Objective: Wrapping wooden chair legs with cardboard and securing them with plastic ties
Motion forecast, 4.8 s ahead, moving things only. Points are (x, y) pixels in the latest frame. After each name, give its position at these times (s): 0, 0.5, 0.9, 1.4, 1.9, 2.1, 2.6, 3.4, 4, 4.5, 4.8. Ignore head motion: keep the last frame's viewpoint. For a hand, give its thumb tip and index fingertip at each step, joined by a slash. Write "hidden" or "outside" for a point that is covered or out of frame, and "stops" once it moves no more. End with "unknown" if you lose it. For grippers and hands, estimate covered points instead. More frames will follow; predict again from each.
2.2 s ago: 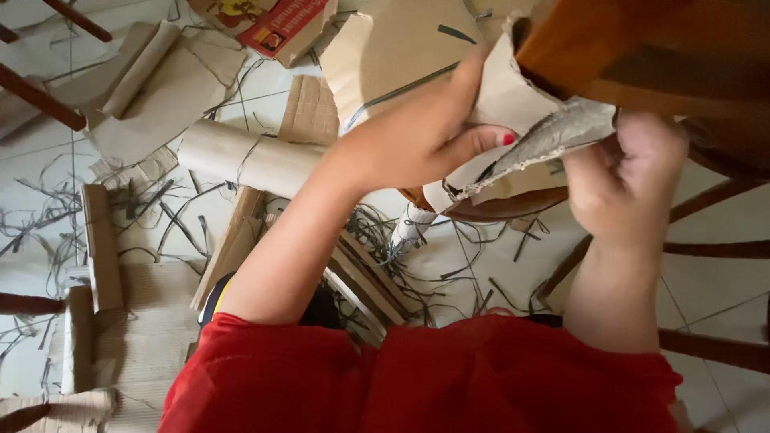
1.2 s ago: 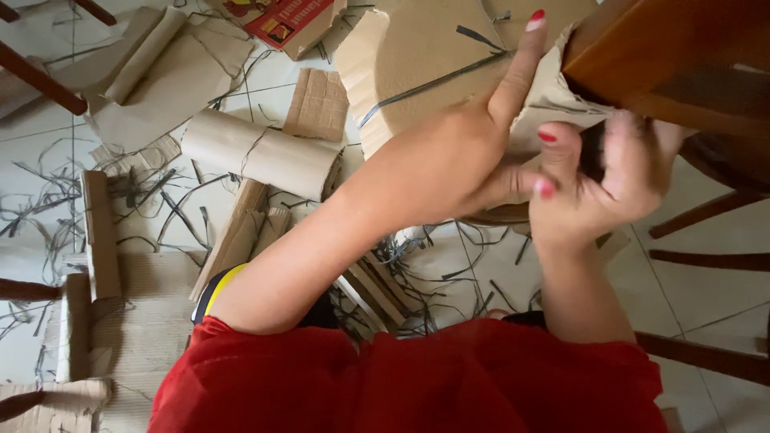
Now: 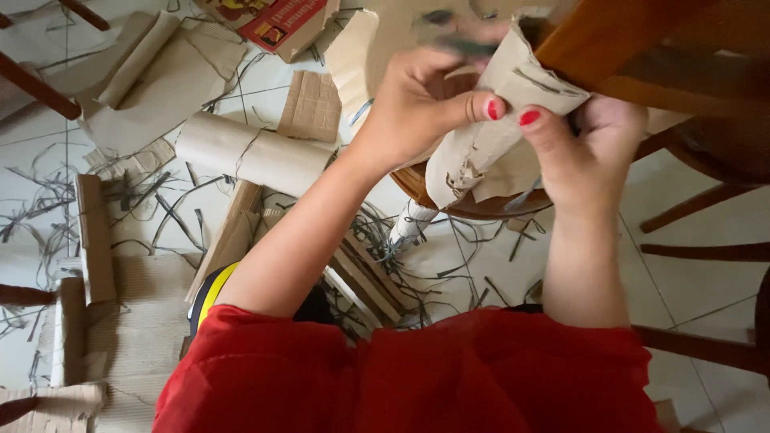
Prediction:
cardboard wrapping sheet: (499, 120) (526, 96) (526, 117) (519, 145) (531, 144) (531, 140) (490, 135) (531, 93) (533, 92) (519, 76) (513, 97)
wide gray plastic tie: (463, 46) (487, 132) (494, 130) (477, 117) (515, 121) (525, 115) (516, 72) (493, 86) (507, 83) (496, 75) (552, 155)
left hand: (497, 110)/(507, 72) (467, 110)/(527, 50) (493, 161)/(524, 70) (520, 138)/(498, 122) (530, 132)/(526, 86) (521, 129)/(515, 83) (454, 111)/(511, 65) (439, 157)/(464, 146) (512, 169)/(538, 146) (540, 156)/(538, 148) (506, 106)/(507, 95)
right hand: (529, 113)/(542, 85) (523, 101)/(569, 78) (589, 144)/(601, 126) (591, 136)/(597, 55) (585, 158)/(600, 56) (556, 140)/(603, 67) (541, 114)/(579, 87) (511, 70)/(567, 63) (502, 84)/(556, 79) (534, 108)/(556, 119) (539, 90)/(548, 94)

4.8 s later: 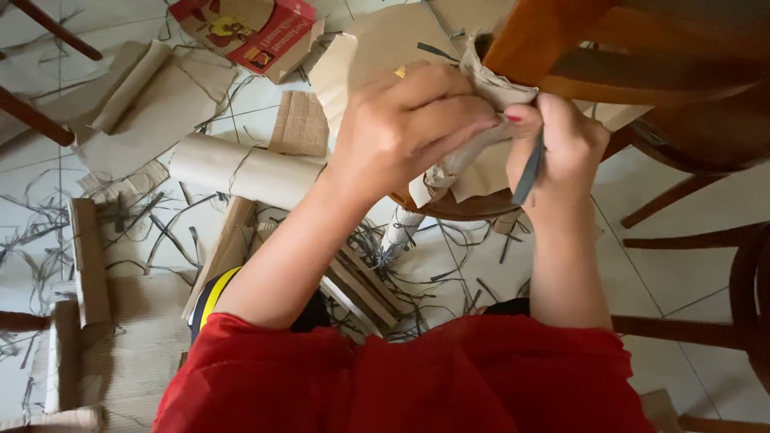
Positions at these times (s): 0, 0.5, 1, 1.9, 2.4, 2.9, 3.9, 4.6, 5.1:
cardboard wrapping sheet: (491, 108) (494, 79) (486, 66) (489, 79) (500, 82) (515, 103) (491, 91) stops
wide gray plastic tie: (532, 162) (539, 115) (520, 101) (500, 117) (498, 122) (510, 111) (492, 128) (500, 114) (521, 108)
left hand: (483, 118)/(484, 108) (500, 111)/(502, 98) (498, 124)/(504, 105) (488, 132)/(498, 131) (503, 129)/(507, 121) (501, 94)/(505, 67) (470, 143)/(472, 131) (435, 139)/(425, 138) (497, 123)/(504, 130)
right hand: (516, 100)/(526, 104) (528, 134)/(559, 107) (496, 140)/(490, 136) (492, 140)/(501, 134) (523, 126)/(519, 127) (528, 116)/(511, 112) (502, 142)/(510, 126) (559, 121)/(554, 114) (561, 107)/(563, 98)

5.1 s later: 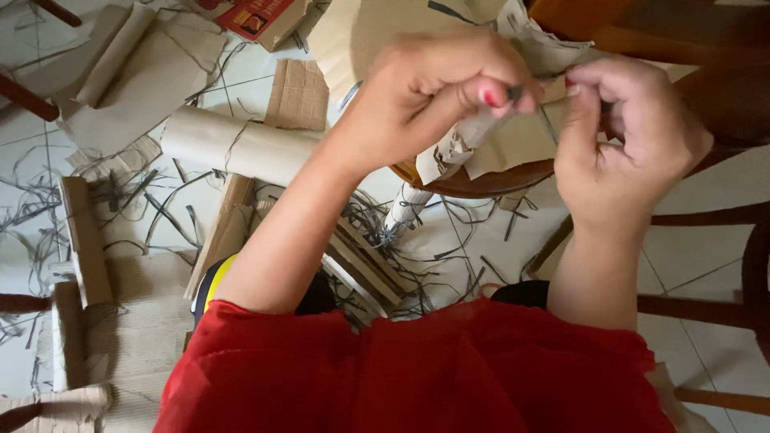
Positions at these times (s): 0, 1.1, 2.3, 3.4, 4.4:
wide gray plastic tie: (539, 79) (510, 128) (502, 85) (502, 75) (512, 94)
left hand: (514, 96)/(522, 103) (507, 101)/(504, 95) (490, 82)/(519, 56) (502, 97)/(471, 76) (486, 104)/(442, 64)
right hand: (580, 79)/(584, 68) (533, 97)/(544, 96) (528, 83)/(526, 83) (534, 89)/(530, 87) (554, 100)/(583, 113)

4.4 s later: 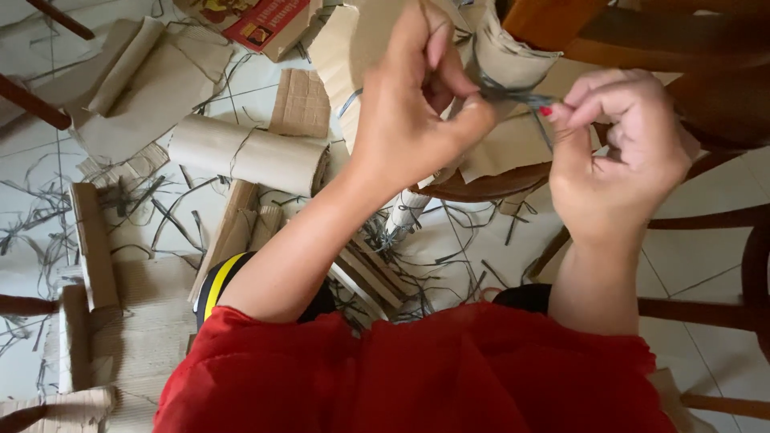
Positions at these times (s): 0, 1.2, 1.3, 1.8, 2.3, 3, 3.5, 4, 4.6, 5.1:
wide gray plastic tie: (511, 94) (520, 73) stops
thin gray plastic tie: hidden hidden hidden hidden hidden hidden (365, 250) (357, 165) (491, 150) (450, 84)
left hand: (485, 104)/(442, 65) (435, 124)/(446, 113) (409, 150)/(414, 136) (347, 214)/(348, 209) (360, 207)/(360, 208) (351, 210)/(351, 211) (325, 183)/(334, 182) (343, 156)/(362, 156) (371, 108)/(382, 100) (449, 94)/(473, 71)
right hand: (553, 100)/(582, 112) (549, 144)/(558, 113) (528, 203)/(521, 151) (381, 245)/(389, 243) (365, 247)/(363, 245) (332, 250)/(324, 243) (331, 231)/(313, 213) (371, 205)/(373, 139) (602, 203)/(585, 202) (533, 110)/(534, 111)

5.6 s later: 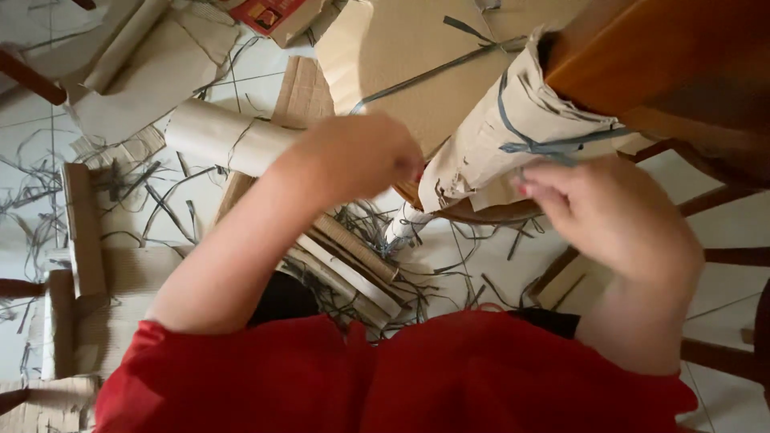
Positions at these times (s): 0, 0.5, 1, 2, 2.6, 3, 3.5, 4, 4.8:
cardboard wrapping sheet: (499, 135) (499, 135) (499, 135) (517, 105) (528, 101) (531, 97) (533, 93) (523, 110) (528, 109)
thin gray plastic tie: (520, 176) (486, 184) (451, 125) (452, 116) (455, 128) (452, 136) (467, 134) (487, 165) (554, 179)
left hand: (398, 161)/(408, 177) (444, 210)/(453, 213) (457, 150)/(448, 120) (472, 155)/(465, 114) (483, 153)/(471, 118) (467, 157)/(469, 128) (435, 209)/(455, 212) (533, 276)/(534, 300) (514, 164)/(516, 164)
right hand: (535, 192)/(521, 198) (489, 209)/(494, 210) (503, 177)/(523, 178) (480, 152)/(521, 129) (471, 180)/(523, 134) (491, 140)/(531, 143) (492, 130)/(530, 145) (452, 177)/(501, 195) (599, 133)/(564, 190)

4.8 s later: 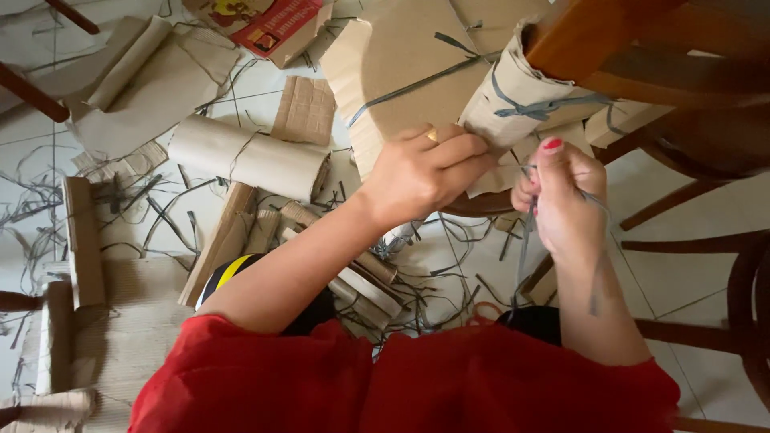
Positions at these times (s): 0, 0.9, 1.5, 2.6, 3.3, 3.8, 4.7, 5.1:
thin gray plastic tie: (523, 174) (489, 167) (478, 175) (459, 153) (466, 145) (470, 153) (470, 142) (468, 141)
left hand: (486, 161)/(488, 162) (476, 170)/(481, 164) (470, 162)/(475, 159) (436, 152)/(439, 153) (436, 129)/(434, 135) (428, 128)/(429, 118) (437, 100)/(444, 103) (437, 154)/(440, 119)
right hand: (559, 131)/(535, 185) (476, 190)/(496, 159) (494, 183)/(493, 174) (479, 198)/(504, 204) (516, 165)/(534, 162) (542, 229)/(579, 240) (529, 170)/(553, 199) (496, 146)/(541, 176)

